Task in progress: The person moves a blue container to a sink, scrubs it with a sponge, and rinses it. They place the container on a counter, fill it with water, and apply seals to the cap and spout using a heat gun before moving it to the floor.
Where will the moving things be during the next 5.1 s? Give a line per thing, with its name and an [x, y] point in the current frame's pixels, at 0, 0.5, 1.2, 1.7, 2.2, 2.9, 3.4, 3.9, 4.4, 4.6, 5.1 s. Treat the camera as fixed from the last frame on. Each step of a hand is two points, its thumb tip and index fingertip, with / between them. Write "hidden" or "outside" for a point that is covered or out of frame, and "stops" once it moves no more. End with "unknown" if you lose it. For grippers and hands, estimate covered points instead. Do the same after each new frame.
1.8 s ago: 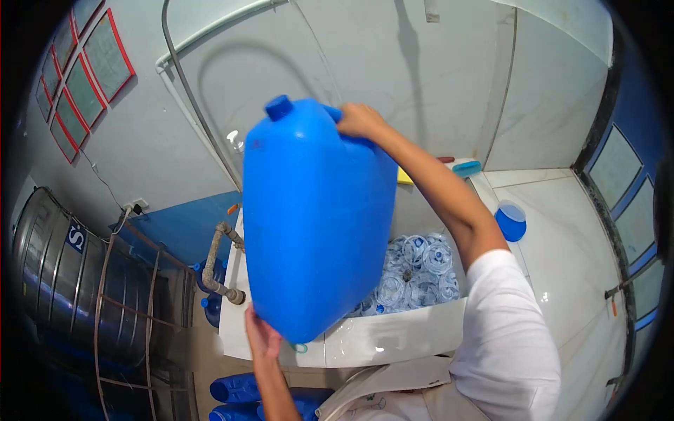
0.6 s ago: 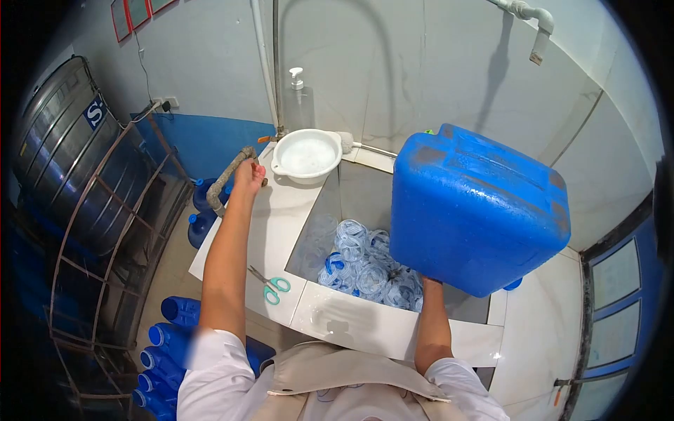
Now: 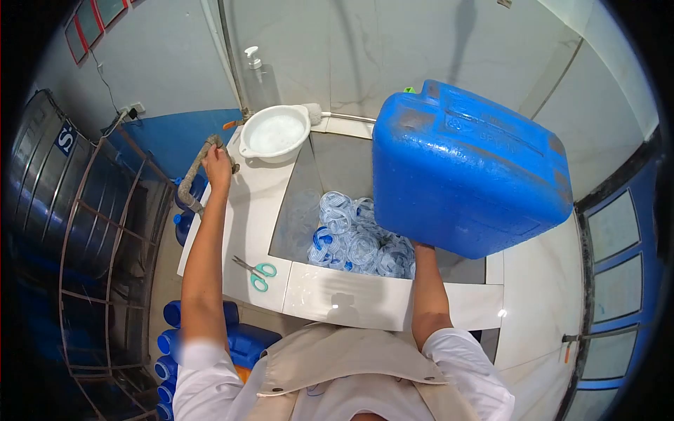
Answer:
large blue water container: [467, 172] [469, 171] [469, 172] [474, 131] [419, 126] [403, 207] [358, 217] [379, 187] [317, 166] [313, 182] [332, 187]
teal scrub brush: [480, 157] [480, 157] [480, 157] [480, 157] [480, 157] [480, 157] [480, 157] [480, 157] [471, 158] [465, 155] hidden
right hand: [409, 207]/[417, 198] [410, 207]/[416, 198] [410, 207]/[418, 196] [426, 187]/[427, 176] [448, 189]/[441, 178] [421, 173]/[427, 145] [429, 186]/[425, 173] [423, 159]/[426, 156] [481, 151]/[481, 147] [472, 149]/[478, 145] [362, 211]/[357, 201]

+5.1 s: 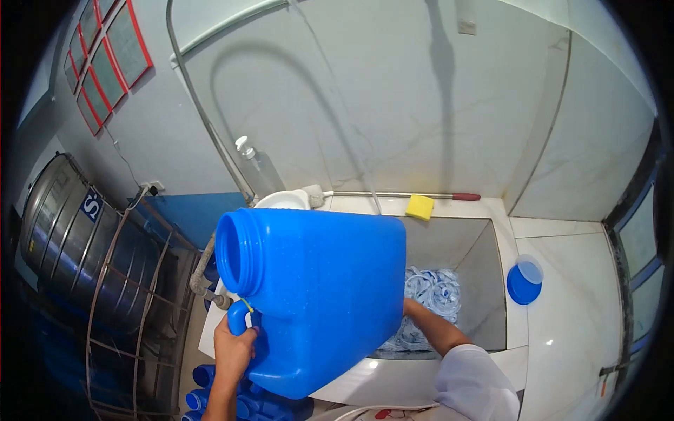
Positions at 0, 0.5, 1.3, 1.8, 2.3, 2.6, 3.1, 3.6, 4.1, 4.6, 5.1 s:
large blue water container: [314, 295] [316, 297] [313, 296] [320, 283] [340, 280] [359, 287] [390, 302] [398, 299] [393, 303] [536, 372] hidden
teal scrub brush: hidden hidden hidden [488, 214] [501, 226] stops
orange gooseneck faucet lever: [236, 215] [236, 215] [236, 215] [236, 215] [236, 215] [236, 215] [236, 215] [240, 212] [231, 238] hidden hidden
left hand: [254, 326]/[250, 316] [249, 329]/[249, 320] [247, 324]/[244, 320] [260, 300]/[262, 288] [295, 292]/[297, 274] [323, 297]/[321, 285] [359, 290]/[364, 279] [252, 206]/[236, 207] [365, 300]/[376, 277] unknown
right hand: [369, 295]/[364, 284] [386, 241]/[378, 248] [391, 231]/[382, 239] [492, 215]/[496, 207] [378, 205]/[378, 206] [390, 214]/[380, 206] [412, 319]/[441, 245] [416, 329]/[461, 280] [409, 330]/[445, 281] unknown

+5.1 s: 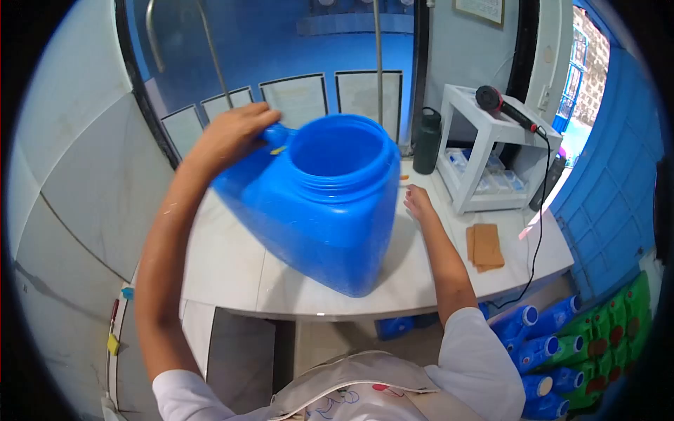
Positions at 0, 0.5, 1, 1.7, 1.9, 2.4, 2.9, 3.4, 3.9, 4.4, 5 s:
large blue water container: [318, 205] [384, 175] [384, 167] [381, 181] stops
blue cap with translucent inner lid: [155, 290] [155, 290] [155, 290] [159, 289] [160, 289] [258, 263] [352, 261] hidden hidden hidden hidden
crinkled white printed seal ring: hidden hidden hidden hidden hidden [527, 321] [527, 321] [530, 313] [527, 309] [532, 306] [537, 317]
left hand: [264, 138]/[275, 117] [374, 100]/[384, 87] [302, 128]/[309, 102] [160, 276]/[144, 274] [163, 281]/[146, 277] [269, 276]/[254, 255] [392, 270]/[373, 251] [517, 336]/[523, 332] [518, 349]/[521, 339] [516, 349]/[521, 339] unknown
right hand: [405, 183]/[403, 183] [418, 164]/[410, 165] [417, 153]/[407, 155] [265, 279]/[265, 270] [234, 301]/[230, 292] [335, 331]/[332, 326] [517, 352]/[516, 351] [537, 309]/[543, 315] [530, 307]/[540, 304] [526, 314]/[521, 310] [527, 305]/[530, 302]

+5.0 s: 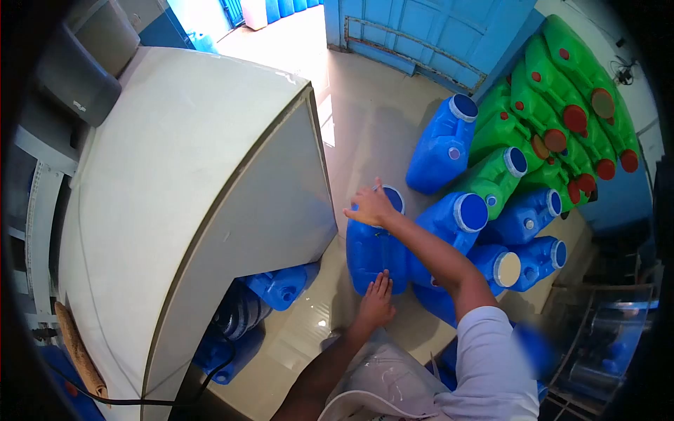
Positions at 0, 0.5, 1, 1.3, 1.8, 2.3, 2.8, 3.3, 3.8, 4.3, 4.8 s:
dark blue screw cap: [388, 200] [379, 203] [252, 381] hidden hidden hidden hidden hidden hidden hidden hidden
crinkled white printed seal ring: [399, 204] [371, 206] outside hidden hidden hidden hidden hidden hidden hidden hidden
right hand: [351, 214]/[356, 195] [371, 223]/[374, 177] unknown

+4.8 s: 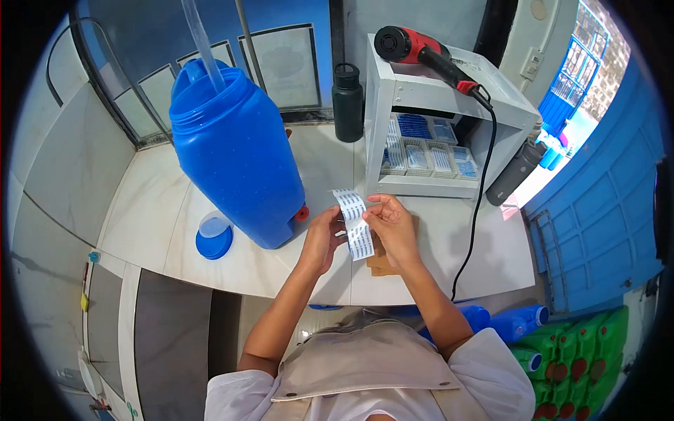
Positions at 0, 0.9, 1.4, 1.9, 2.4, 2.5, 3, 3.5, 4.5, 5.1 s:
dark blue screw cap: [343, 224] [352, 220] [353, 209] [368, 220] [364, 218] [363, 215] [361, 209] [344, 197] [356, 183] [359, 166]
white printed shrink seal band: [355, 223] [346, 206] [349, 210] [357, 213] [351, 215] [349, 212] [346, 206] [350, 194] [361, 180] [355, 169]
red and black heat gun: [417, 52] [417, 52] [417, 52] [417, 52] [417, 52] [417, 52] [417, 52] [405, 46] [451, 277] [445, 280]
left hand: [336, 206]/[352, 204] [329, 202]/[339, 203] [319, 201]/[329, 195] [338, 219]/[350, 216] [343, 210]/[352, 205] [343, 208]/[351, 201] [338, 203]/[347, 196] [340, 180]/[348, 176] [348, 160]/[355, 163] [332, 150]/[339, 151]
right hand: [366, 211]/[367, 197] [374, 225]/[374, 213] [381, 228]/[384, 198] [392, 192]/[389, 181] [377, 191]/[368, 180] [377, 190]/[369, 179] [370, 191]/[360, 183] [418, 59]/[426, 52] [437, 307]/[438, 298] [423, 310]/[423, 302]

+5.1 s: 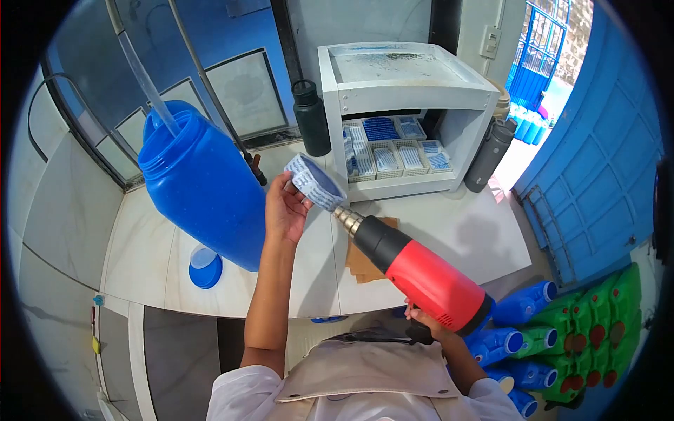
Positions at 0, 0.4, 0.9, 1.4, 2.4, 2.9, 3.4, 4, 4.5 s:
dark blue screw cap: [317, 181] [318, 175] [322, 187] [313, 183] [314, 171] [326, 195] [369, 264] [515, 324] [494, 303]
white printed shrink seal band: [313, 184] [315, 204] [297, 194] [298, 190] [314, 172] [332, 197] [369, 264] [510, 319] [488, 299]
red and black heat gun: [427, 277] [449, 244] [445, 215] [429, 249] [452, 247] [441, 74] [368, 64] [497, 116] hidden
left hand: [288, 170]/[296, 170] [278, 177]/[289, 167] [283, 189]/[296, 173] [270, 186]/[284, 177] [334, 202]/[336, 187] [329, 226]/[327, 207] [348, 258]/[349, 252] [502, 293]/[509, 268] [498, 264]/[485, 244]
right hand: [408, 310]/[408, 302] [447, 286]/[433, 281] [450, 256]/[434, 254] [426, 295]/[417, 282] [438, 288]/[434, 277] [437, 109]/[448, 80] [379, 81]/[375, 56] [497, 337]/[521, 312] [484, 305]/[494, 292]

